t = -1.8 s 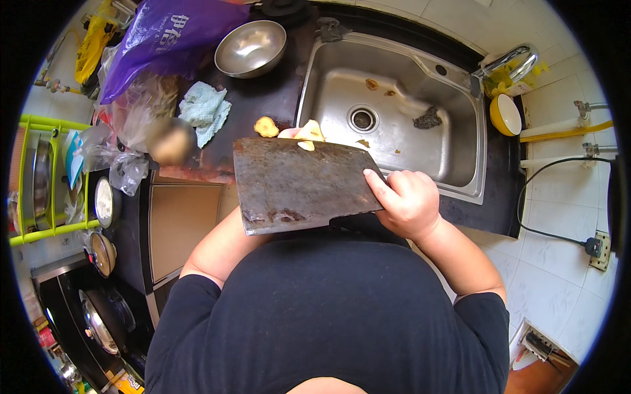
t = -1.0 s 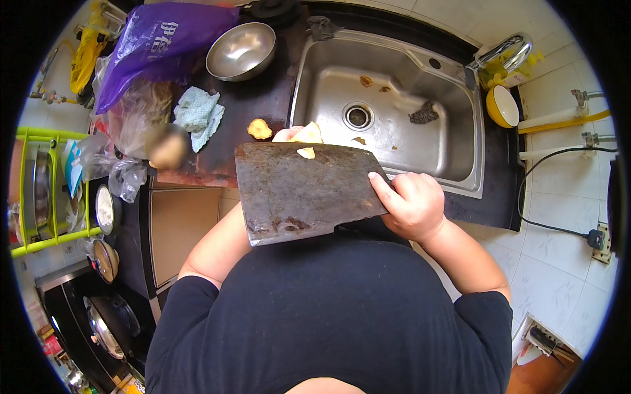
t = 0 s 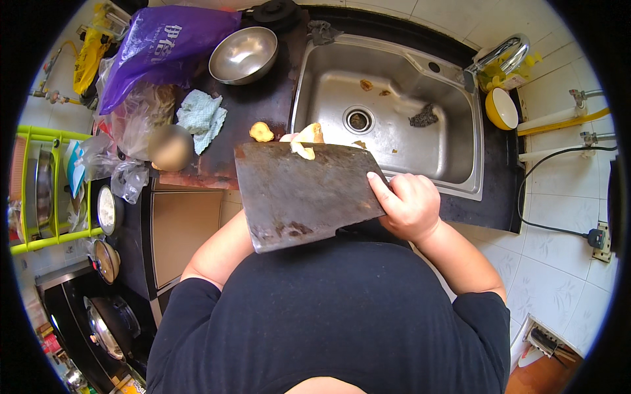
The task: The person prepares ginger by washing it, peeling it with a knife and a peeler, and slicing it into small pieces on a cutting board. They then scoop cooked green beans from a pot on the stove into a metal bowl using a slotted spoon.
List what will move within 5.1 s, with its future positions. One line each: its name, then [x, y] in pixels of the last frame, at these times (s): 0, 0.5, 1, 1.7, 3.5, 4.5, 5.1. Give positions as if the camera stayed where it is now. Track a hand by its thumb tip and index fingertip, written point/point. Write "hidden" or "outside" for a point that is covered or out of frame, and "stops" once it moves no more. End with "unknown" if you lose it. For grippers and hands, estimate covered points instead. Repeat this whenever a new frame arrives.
large cleaver: [312, 192] [345, 148] [313, 205] [345, 146] [376, 120] [396, 119] [336, 159]
partly peeled ginger chunk: [309, 135] [312, 152] [318, 142] hidden [313, 162] [330, 139] [326, 135]
left hand: [287, 141]/[314, 149] [288, 128]/[322, 128] [300, 133]/[339, 139] [307, 136]/[326, 138] [318, 134]/[323, 155] [314, 128]/[337, 131] [300, 137]/[324, 136]
right hand: [388, 198]/[373, 175] [404, 184]/[397, 165] [390, 203]/[377, 184] [416, 176]/[403, 154] [407, 157]/[410, 148] [415, 169]/[418, 165] [404, 196]/[397, 169]

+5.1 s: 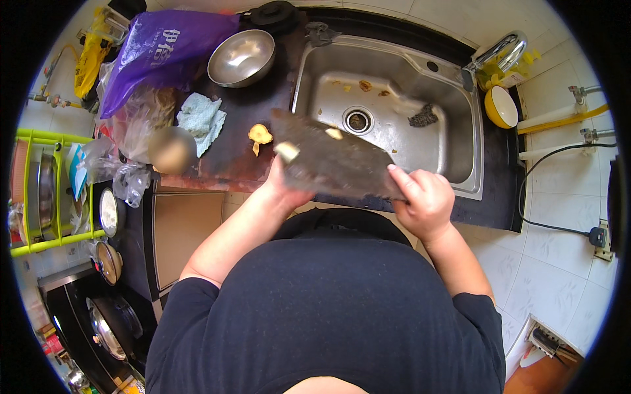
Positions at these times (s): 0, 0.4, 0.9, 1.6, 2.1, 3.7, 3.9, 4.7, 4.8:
large cleaver: [333, 160] [314, 192] [321, 182] [316, 197] [326, 180] [264, 134] [321, 109] [281, 190] [284, 192]
partly peeled ginger chunk: [323, 137] [320, 134] [323, 134] [317, 134] [299, 127] [259, 160] [255, 161] [278, 152] [281, 151]
left hand: [298, 139]/[321, 137] [294, 135]/[328, 132] [309, 135]/[338, 139] [300, 131]/[319, 146] [279, 125]/[300, 123] [263, 176]/[257, 164] [264, 170]/[250, 163] [259, 164]/[274, 151] [278, 167]/[284, 152]
right hand: [402, 195]/[393, 169] [391, 202]/[379, 180] [392, 189]/[379, 170] [399, 202]/[385, 180] [403, 197]/[386, 173] [287, 149]/[298, 153] [336, 132]/[346, 137] [351, 200]/[332, 181] [353, 201]/[335, 181]

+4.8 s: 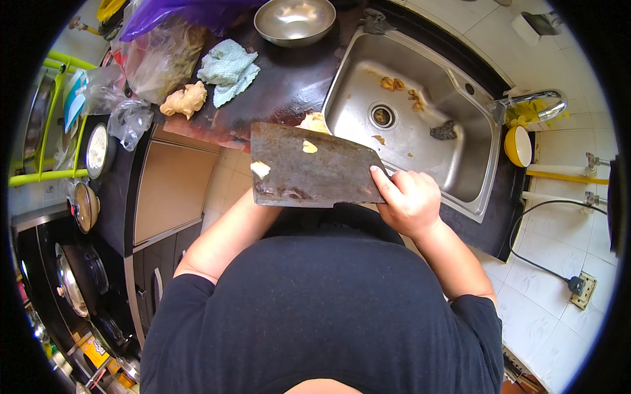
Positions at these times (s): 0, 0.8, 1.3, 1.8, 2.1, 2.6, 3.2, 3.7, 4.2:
large cleaver: [315, 167] [417, 121] [365, 175] [371, 172] [371, 179] [450, 110] [463, 142] [492, 104] [478, 119]
partly peeled ginger chunk: [314, 123] [342, 131] [364, 116] [367, 114] [364, 116] [329, 87] [289, 57] [433, 116] [491, 130]
left hand: [305, 139]/[319, 125] [332, 124]/[345, 124] [344, 134]/[362, 137] [352, 135]/[364, 139] [354, 136]/[361, 138] [348, 98]/[354, 99] [296, 62]/[276, 54] [441, 109]/[436, 107] [495, 122]/[491, 120]
right hand: [384, 195]/[376, 171] [434, 170]/[434, 155] [417, 206]/[409, 180] [424, 207]/[417, 178] [425, 203]/[418, 177] [444, 169]/[446, 164] [458, 186]/[462, 180] [492, 129]/[504, 117] [474, 147]/[477, 143]

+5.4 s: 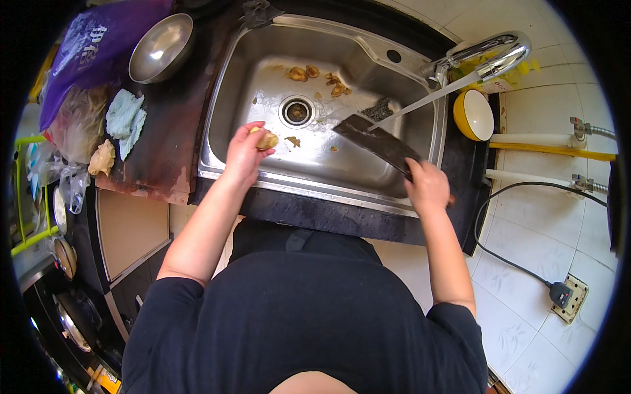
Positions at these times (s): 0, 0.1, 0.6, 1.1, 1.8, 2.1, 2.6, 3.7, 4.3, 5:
large cleaver: [380, 144] [399, 149] [434, 166] [450, 177] [452, 181] [453, 183] [453, 183] [453, 183] hidden hidden
partly peeled ginger chunk: [264, 139] [250, 140] [256, 142] [163, 148] [220, 129] [250, 108] [409, 105] [272, 94] [93, 168] [89, 252]
empty clear plastic bag: [74, 187] [74, 187] [74, 187] [74, 187] [74, 187] [74, 187] [74, 187] [74, 187] [74, 187] [83, 239]
left hand: [263, 129]/[263, 123] [253, 128]/[250, 124] [254, 133]/[254, 135] [167, 150]/[159, 148] [228, 131]/[222, 125] [257, 110]/[258, 108] [403, 89]/[400, 97] [274, 94]/[268, 93] [98, 167]/[82, 172] [88, 249]/[87, 251]
right hand: [410, 182]/[411, 162] [420, 185]/[423, 166] [448, 206]/[455, 192] [449, 210]/[460, 201] [415, 99]/[407, 99] [400, 91]/[398, 105] [417, 105]/[398, 99] [319, 103]/[323, 94] [102, 142]/[81, 125] [28, 134]/[32, 134]

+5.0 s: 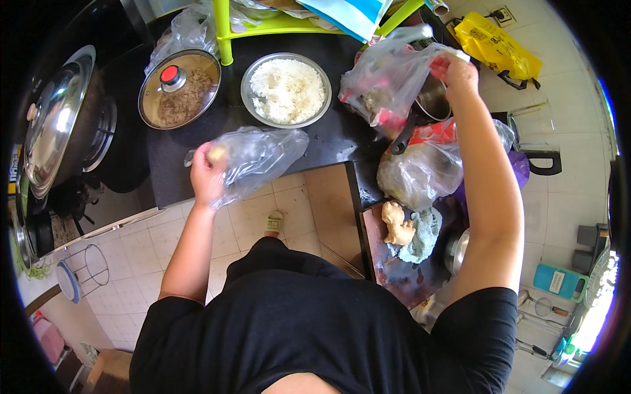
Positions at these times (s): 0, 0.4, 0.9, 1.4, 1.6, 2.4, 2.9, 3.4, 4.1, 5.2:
partly peeled ginger chunk: [217, 155] [208, 146] [215, 162] [300, 147] [316, 124] [307, 168] [285, 187] [378, 224] [438, 276] hidden
purple plastic bag: [515, 169] [515, 169] [515, 169] [515, 169] [515, 169] [515, 169] [515, 169] [506, 260] [508, 253] [518, 237]
steel bowl: [456, 252] [456, 252] [456, 252] [456, 252] [456, 252] [456, 252] [456, 252] [456, 252] [456, 252] [496, 263]
empty clear plastic bag: [254, 160] [243, 152] [248, 163] [326, 153] [332, 139] [341, 145] [408, 171] [416, 174] stops
clear plastic bag with red contents: [386, 81] [376, 76] [384, 106] stops
red-printed plastic bag of vegetables: [422, 167] [422, 167] [426, 179] [461, 174] [469, 170] [463, 194] stops
left hand: [224, 155]/[212, 144] [218, 150]/[198, 131] [224, 164]/[200, 129] [306, 149]/[302, 137] [322, 133]/[315, 116] [307, 172]/[292, 126] [283, 191]/[286, 173] [378, 227]/[383, 196] [438, 275]/[440, 267] [454, 236]/[459, 229]
right hand: [445, 46]/[438, 49] [428, 58]/[423, 57] [440, 194]/[457, 159] [512, 181]/[509, 179] [505, 173]/[503, 169] [358, 178]/[360, 160] [423, 188]/[423, 173] [511, 277]/[517, 277] [489, 280]/[484, 272] [496, 280]/[488, 279]

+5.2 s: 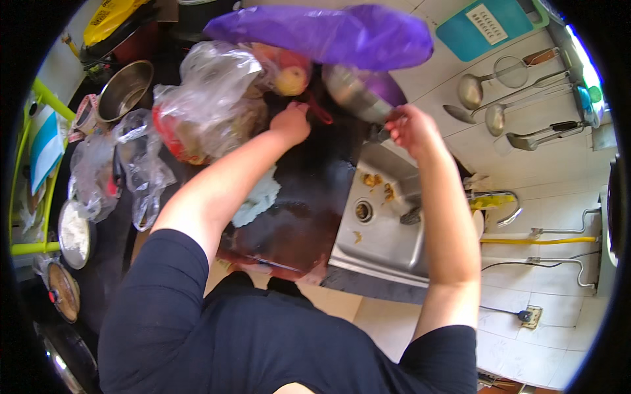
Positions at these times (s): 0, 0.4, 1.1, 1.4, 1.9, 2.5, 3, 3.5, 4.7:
partly peeled ginger chunk: hidden hidden [290, 261] [343, 247] [404, 262] [403, 260] [403, 251] [411, 258] [413, 262]
red peeler: [317, 108] [314, 168] [304, 224] [393, 235] [447, 265] [449, 241] [443, 242] [441, 253] [443, 247]
purple plastic bag: [330, 37] [350, 90] [319, 127] stops
steel bowl: [363, 93] [356, 120] [345, 162] stops
left hand: [302, 122]/[303, 109] [297, 160]/[291, 156] [304, 240]/[304, 245] [341, 246]/[349, 238] [409, 272]/[405, 258] [407, 271]/[402, 259] [408, 257]/[402, 246] [413, 258]/[412, 255] [412, 256]/[413, 269]
right hand: [398, 106]/[386, 115] [383, 137]/[377, 145] [318, 237]/[329, 217] [381, 230]/[383, 222] [439, 268]/[432, 255] [439, 242]/[435, 238] [434, 241]/[433, 240] [441, 252]/[433, 249] [439, 248]/[432, 245]

